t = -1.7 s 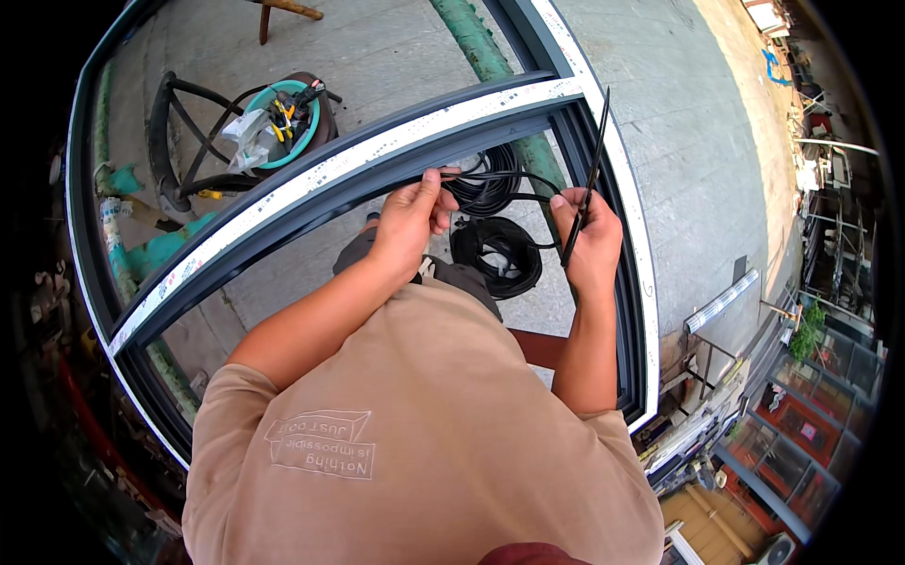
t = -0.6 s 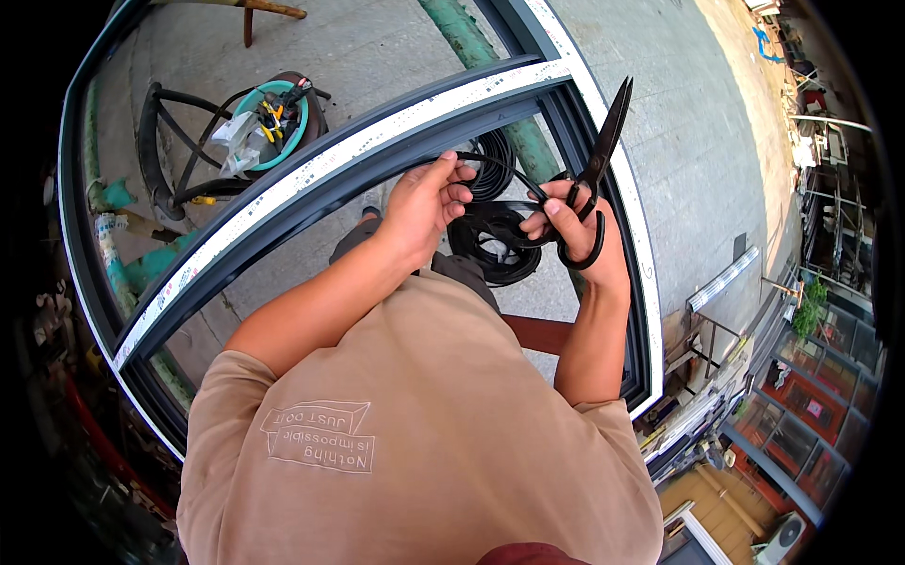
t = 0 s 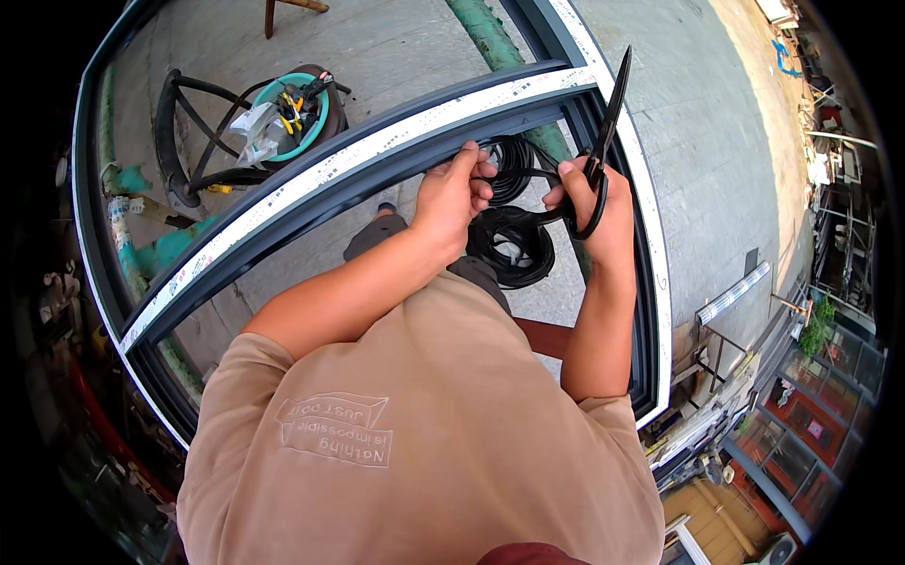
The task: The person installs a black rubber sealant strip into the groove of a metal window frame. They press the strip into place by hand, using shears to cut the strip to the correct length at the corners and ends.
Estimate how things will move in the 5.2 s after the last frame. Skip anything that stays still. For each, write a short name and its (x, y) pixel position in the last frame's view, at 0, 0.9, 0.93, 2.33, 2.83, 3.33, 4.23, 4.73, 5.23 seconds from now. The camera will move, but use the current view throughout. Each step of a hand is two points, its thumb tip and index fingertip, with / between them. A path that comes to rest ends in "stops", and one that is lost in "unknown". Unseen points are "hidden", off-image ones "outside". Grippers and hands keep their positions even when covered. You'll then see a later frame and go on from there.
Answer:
large black shears: (597, 158) (584, 143) (583, 143) (552, 242) (584, 239) (583, 249) (714, 351) (651, 319) (602, 292)
black rubber seal strip: (498, 172) (518, 156) (520, 157) (530, 164) (531, 192) (535, 210) (562, 162) (550, 160) (499, 159)
black rubber seal strip: (540, 216) (544, 207) (546, 208) (538, 221) (534, 243) (510, 245) (656, 291) (653, 350) (540, 267)
left hand: (473, 145)/(484, 158) (491, 144)/(508, 158) (497, 145)/(513, 158) (549, 179)/(551, 193) (535, 191)/(539, 198) (530, 209)/(529, 204) (547, 163)/(563, 152) (557, 147)/(550, 140) (502, 210)/(494, 202)
right hand: (564, 164)/(558, 183) (563, 150)/(567, 168) (563, 150)/(566, 167) (507, 241)/(529, 237) (539, 248)/(545, 228) (533, 245)/(546, 236) (692, 365)/(685, 351) (614, 329)/(628, 325) (567, 297)/(575, 293)

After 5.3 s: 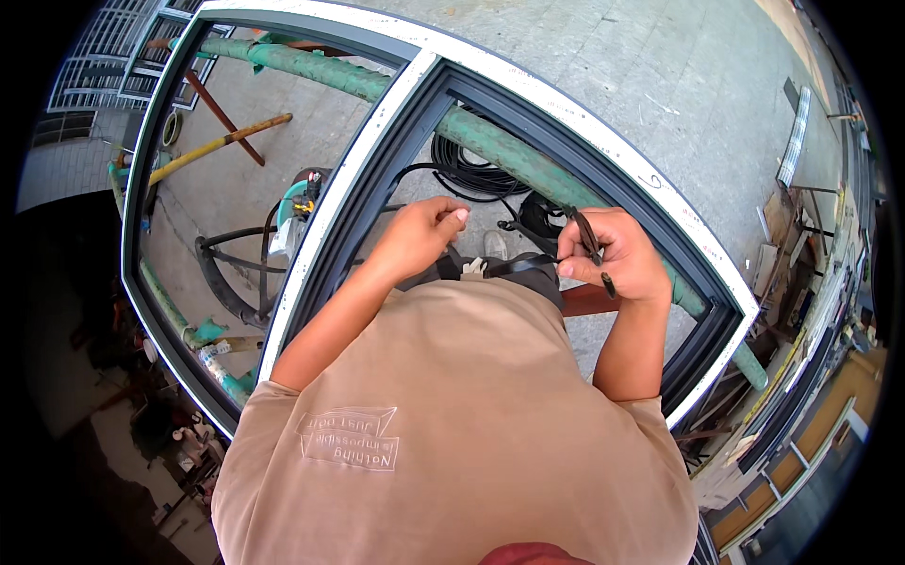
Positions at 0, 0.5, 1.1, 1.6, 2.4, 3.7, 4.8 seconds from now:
large black shears: (591, 247) (604, 234) (631, 186) (597, 204) (535, 158) (495, 69) (490, 74)
black rubber seal strip: (424, 167) (472, 182) (487, 119) (476, 111) (476, 111) (470, 104) (445, 107)
black rubber seal strip: (523, 263) (524, 259) (539, 257) (515, 233) (491, 292) (521, 170) (505, 156)
left hand: (468, 214)/(464, 210) (486, 181)/(499, 191) (469, 102)/(494, 103) (493, 117)/(499, 107) (481, 119)/(485, 107) (485, 91)/(499, 90) (467, 129)/(455, 105)
right hand: (558, 270)/(569, 254) (566, 268)/(577, 253) (582, 230)/(585, 211) (557, 242)/(568, 227) (494, 169)/(507, 165) (498, 94)/(519, 88) (500, 102)/(513, 94)

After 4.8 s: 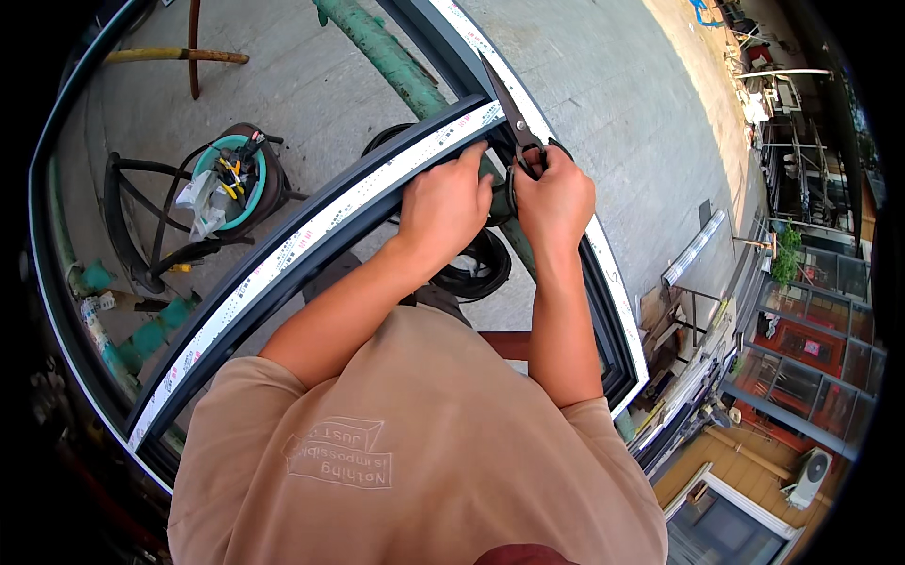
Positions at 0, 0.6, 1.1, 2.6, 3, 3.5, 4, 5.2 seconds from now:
large black shears: (525, 138) (525, 132) (522, 132) (495, 280) (464, 280) (452, 261) (455, 263) (508, 274)
black rubber seal strip: (474, 147) (475, 133) (465, 131) (486, 185) (474, 191) (464, 196) (463, 199) (472, 170)
left hand: (485, 176)/(481, 149) (489, 157)/(487, 137) (488, 147)/(483, 141) (490, 189)/(486, 190) (479, 195)/(473, 194) (466, 206)/(459, 205) (469, 208)/(459, 206) (476, 181)/(477, 176)
right hand: (521, 166)/(532, 164) (523, 164)/(535, 162) (523, 163)/(532, 159) (498, 300)/(470, 318) (469, 292)/(430, 318) (450, 270)/(416, 289) (457, 270)/(421, 291) (499, 284)/(474, 298)

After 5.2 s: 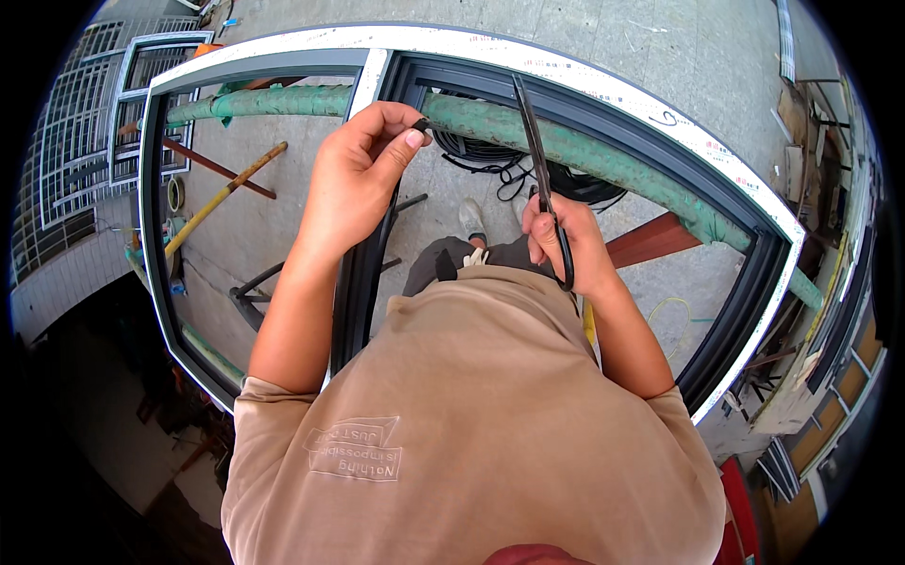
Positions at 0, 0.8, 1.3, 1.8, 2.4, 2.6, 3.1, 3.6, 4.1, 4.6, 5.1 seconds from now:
large black shears: (544, 191) (526, 185) (262, 238) (281, 195) (292, 189) stops
black rubber seal strip: (421, 126) (429, 112) (429, 112) (419, 99) (414, 111) (414, 110) (416, 107) stops
left hand: (420, 138)/(423, 131) (422, 187)/(423, 143) (221, 204)/(242, 208) (249, 172)/(265, 173) (258, 166)/(276, 169) (259, 166)/(277, 170) stops
right hand: (528, 213)/(532, 233) (495, 228)/(524, 206) (467, 138)/(465, 125) (445, 115)/(436, 108) (447, 119)/(425, 110) (445, 120)/(424, 111) (442, 117)/(426, 108) (451, 117)/(427, 103) stops

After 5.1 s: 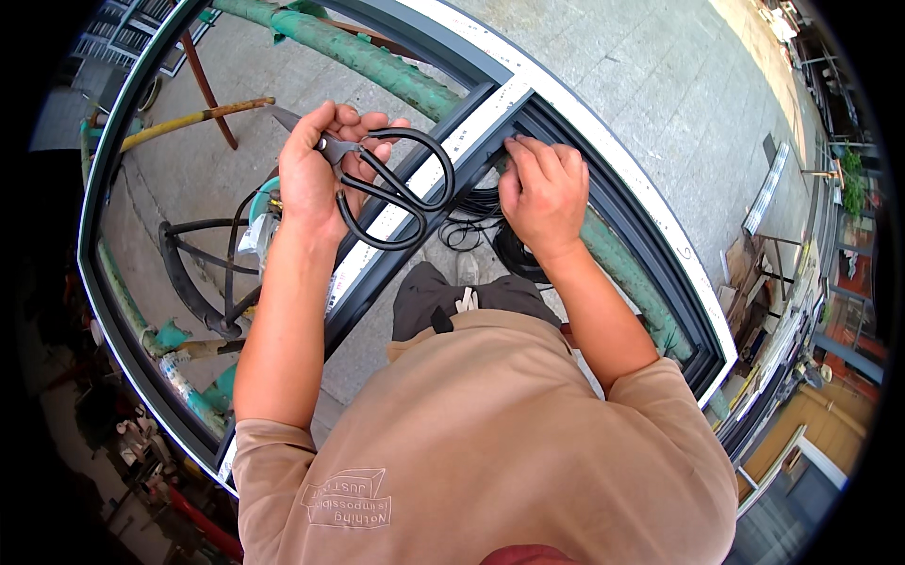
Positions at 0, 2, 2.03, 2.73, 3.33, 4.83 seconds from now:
large black shears: (345, 151) (356, 140) (355, 140) (355, 139) (354, 138) (404, 114)
black rubber seal strip: (505, 140) (472, 175) (472, 175) (461, 187) (450, 193) (408, 249)
left hand: (326, 105)/(350, 120) (338, 97)/(362, 108) (338, 96)/(363, 108) (335, 97)/(363, 105) (335, 95)/(364, 105) (383, 81)/(402, 89)
right hand: (518, 169)/(511, 146) (502, 198)/(477, 178) (500, 200)/(474, 181) (486, 211)/(465, 192) (471, 217)/(454, 197) (418, 245)/(427, 255)

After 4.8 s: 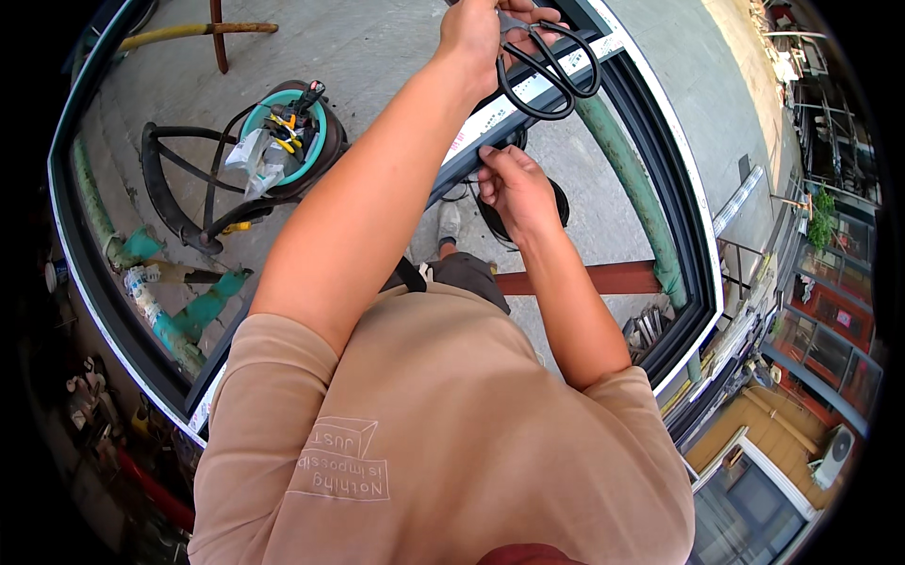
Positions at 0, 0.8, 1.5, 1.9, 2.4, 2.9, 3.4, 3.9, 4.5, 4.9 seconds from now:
large black shears: (515, 28) (521, 29) (520, 28) (520, 27) (519, 28) (522, 28) (522, 28) (520, 28) (489, 27) (485, 25)
black rubber seal strip: (481, 150) (503, 134) (499, 138) (498, 138) (496, 138) (493, 143) (502, 135) (513, 127) (529, 104) (538, 100)
left hand: outside/(522, 8) outside/(529, 8) outside/(529, 9) outside/(531, 9) outside/(528, 8) outside/(532, 9) outside/(529, 9) outside/(527, 8) outside outside/(493, 0)
right hand: (483, 151)/(488, 163) (520, 122)/(509, 143) (506, 127)/(507, 143) (504, 129)/(509, 144) (501, 130)/(501, 147) (492, 140)/(496, 153) (514, 124)/(515, 144) (530, 112)/(524, 132) (537, 101)/(521, 121) (551, 93)/(533, 114)

